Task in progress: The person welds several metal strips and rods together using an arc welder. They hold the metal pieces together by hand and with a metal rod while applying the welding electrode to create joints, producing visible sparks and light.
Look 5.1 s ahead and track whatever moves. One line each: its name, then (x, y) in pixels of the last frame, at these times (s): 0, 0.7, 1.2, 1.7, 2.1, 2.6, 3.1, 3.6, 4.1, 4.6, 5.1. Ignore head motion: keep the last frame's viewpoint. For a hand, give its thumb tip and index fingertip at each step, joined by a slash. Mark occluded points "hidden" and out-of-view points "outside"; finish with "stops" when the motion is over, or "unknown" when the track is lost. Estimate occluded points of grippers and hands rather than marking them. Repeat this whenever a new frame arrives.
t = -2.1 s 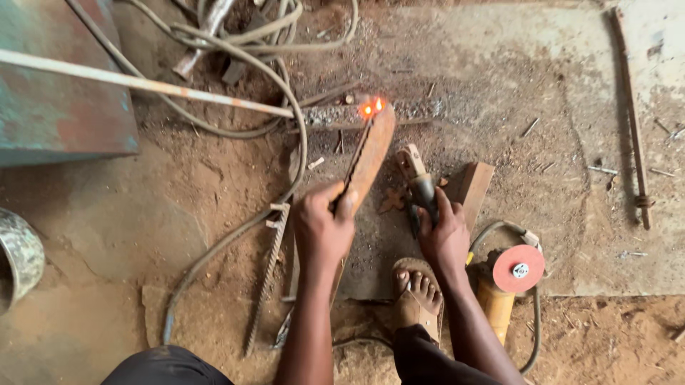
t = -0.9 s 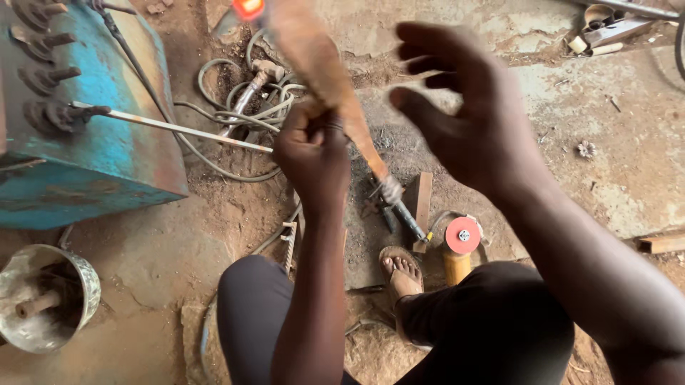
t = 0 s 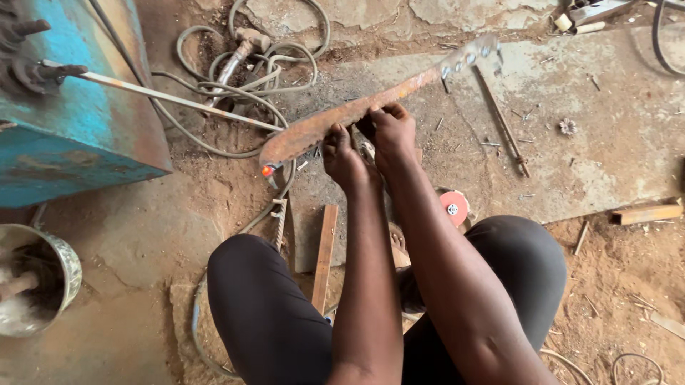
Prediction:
rusty machete-shaped metal blade: (380, 102) (331, 113) (337, 139) (335, 143) (337, 147) stops
left hand: (340, 129)/(338, 128) (344, 174)/(337, 173) (342, 184)/(331, 179) (333, 171)/(329, 174) (335, 174)/(332, 179) (333, 175)/(331, 178) (333, 175)/(328, 173) (334, 174)/(331, 173) (337, 180)/(336, 181) stops
right hand: (373, 108)/(375, 108) (339, 148)/(337, 142) (336, 158)/(336, 154) (342, 165)/(339, 161) (340, 167)/(343, 165) stops

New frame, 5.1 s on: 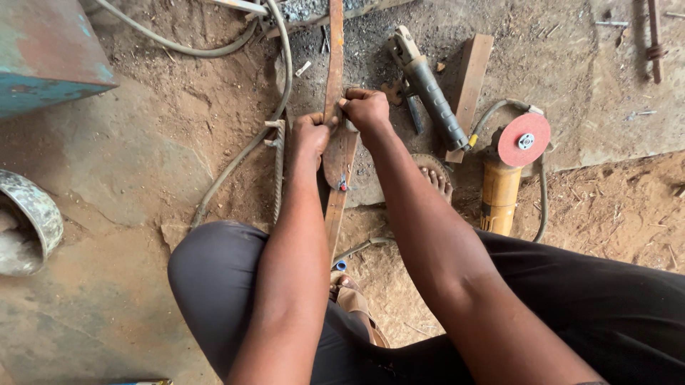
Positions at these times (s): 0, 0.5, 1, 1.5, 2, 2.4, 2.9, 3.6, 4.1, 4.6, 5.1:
rusty machete-shaped metal blade: (335, 70) (335, 62) (337, 44) (327, 2) (328, 2) (332, 10) (333, 15) (331, 13) (324, 8) (322, 9) (320, 13)
welding electrode holder: (427, 89) (427, 89) (427, 89) (427, 89) (427, 89) (427, 89) (427, 89) (427, 89) (427, 89) (416, 85) (394, 51)
left hand: (338, 120)/(338, 122) (336, 122)/(336, 116) (331, 105)/(327, 102) (332, 42)/(330, 43) (333, 43)/(331, 43) (335, 45)/(325, 42) (339, 49)/(330, 50) (340, 49)/(332, 50) (334, 46)/(328, 50) (333, 51)/(326, 52) (331, 51)/(326, 55)
right hand: (342, 101)/(346, 94) (341, 98)/(348, 89) (340, 85)/(347, 76) (339, 23)/(351, 26) (341, 35)/(344, 29) (342, 40)/(344, 33) (347, 41)/(345, 35) (346, 43)/(346, 35) outside (421, 123)/(440, 90) (401, 58)/(395, 65)

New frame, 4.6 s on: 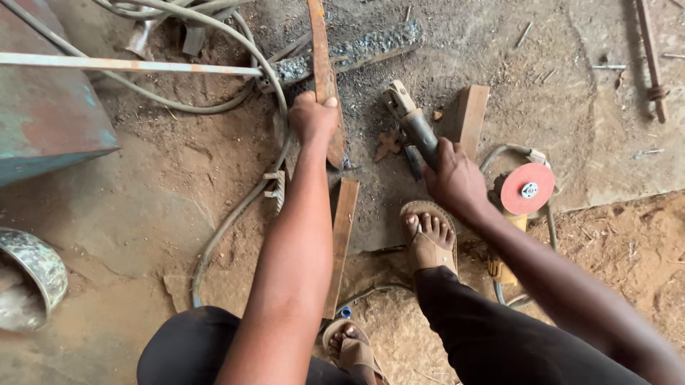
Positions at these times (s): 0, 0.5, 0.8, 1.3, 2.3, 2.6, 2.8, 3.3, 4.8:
rusty machete-shaped metal blade: (322, 62) (320, 64) (317, 66) (315, 69) hidden hidden hidden hidden (328, 48)
welding electrode holder: (418, 130) (394, 101) (371, 98) (358, 100) (363, 99) (364, 99) (366, 100) (367, 114) (412, 124)
left hand: (334, 101)/(327, 101) (332, 100)/(327, 104) (331, 100)/(325, 105) (327, 103)/(325, 108) (328, 102)/(318, 96) (334, 107)/(327, 105) (326, 105)/(318, 105) (327, 105)/(314, 108) (342, 80)/(344, 86)
right hand: (422, 173)/(441, 140) (399, 118)/(394, 120) (384, 109)/(375, 109) (371, 110)/(368, 117) (374, 108)/(367, 106) (371, 107)/(365, 101) (370, 103)/(358, 111) (375, 107)/(372, 107) (428, 138)/(435, 126)

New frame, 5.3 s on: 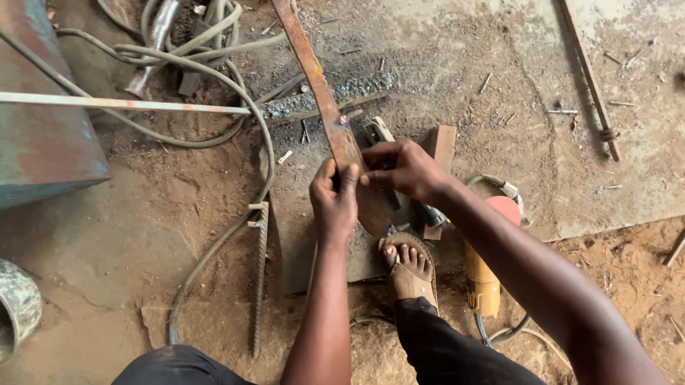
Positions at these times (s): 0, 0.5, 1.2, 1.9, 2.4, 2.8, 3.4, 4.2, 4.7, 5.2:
rusty machete-shaped metal blade: (326, 105) (453, 123) (450, 131) (312, 182) (318, 185) (295, 198) (295, 198) (304, 189) (307, 183) (314, 180)
welding electrode holder: (398, 166) (398, 166) (398, 166) (398, 166) (414, 166) (400, 158) (406, 153) (418, 167) stops
rebar chipping hammer: (260, 278) (260, 278) (260, 278) (260, 278) (260, 278) (260, 278) (265, 268) (278, 272) (272, 304) (280, 194)
left hand: (355, 163)/(356, 170) (369, 123)/(396, 83) (409, 157)/(409, 136) (304, 212)/(295, 210) (310, 215)/(294, 206) (258, 229)/(251, 230) (273, 311)/(253, 324) (292, 315)/(292, 327) (260, 378)/outside (268, 286)/(274, 292)
right hand: (362, 179)/(355, 160) (527, 195)/(512, 183) (586, 52)/(552, 49) (343, 129)/(340, 137) (390, 152)/(397, 127) (402, 181)/(416, 151) (410, 177)/(423, 145) (302, 202)/(301, 208) (303, 198)/(301, 202) (308, 194)/(305, 198)

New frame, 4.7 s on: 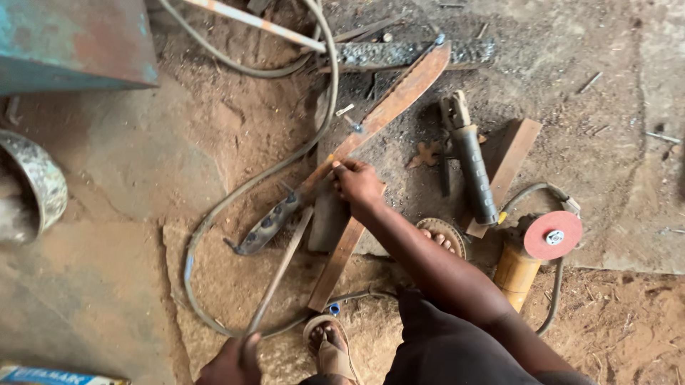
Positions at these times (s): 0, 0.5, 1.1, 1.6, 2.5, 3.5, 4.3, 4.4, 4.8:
rusty machete-shaped metal blade: (346, 149) (355, 147) (369, 142) (341, 157) (326, 166) stops
welding electrode holder: (469, 158) (469, 158) (469, 158) (469, 158) (460, 146) (444, 100) (449, 95) (448, 94) (452, 111)
rebar chipping hammer: (281, 269) (346, 167) (455, 116) (429, 122) (393, 130) (371, 131) (358, 134) (356, 134) (354, 145)
left hand: (253, 335)/(247, 341) (286, 256)/(290, 262) (325, 198)/(329, 206) (348, 200)/(338, 203) (339, 199)/(333, 203) (346, 197)/(340, 203) stops
right hand: (334, 162)/(330, 166) (340, 158)/(336, 162) (344, 166)/(339, 163) (327, 172)/(329, 177) (464, 168)/(496, 139) (422, 136)/(465, 87) (428, 130)/(471, 88) (428, 131)/(471, 90) (438, 129)/(466, 106)

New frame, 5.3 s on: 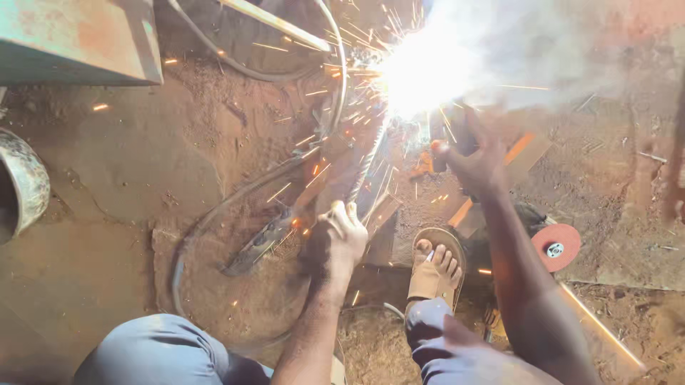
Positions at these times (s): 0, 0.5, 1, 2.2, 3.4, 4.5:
welding electrode holder: (455, 130) (454, 128) (451, 112) (450, 111) (611, 121) (614, 128)
left hand: (349, 201)/(341, 203) (355, 205)/(348, 215) (351, 207)/(346, 217) (352, 202)/(346, 212) (351, 202)/(337, 209) (356, 215)/(352, 231)
right hand: (439, 146)/(453, 114) (443, 146)/(458, 115) (440, 147)/(464, 109) (435, 143)/(468, 103) (594, 148)/(630, 106) (597, 154)/(616, 146)

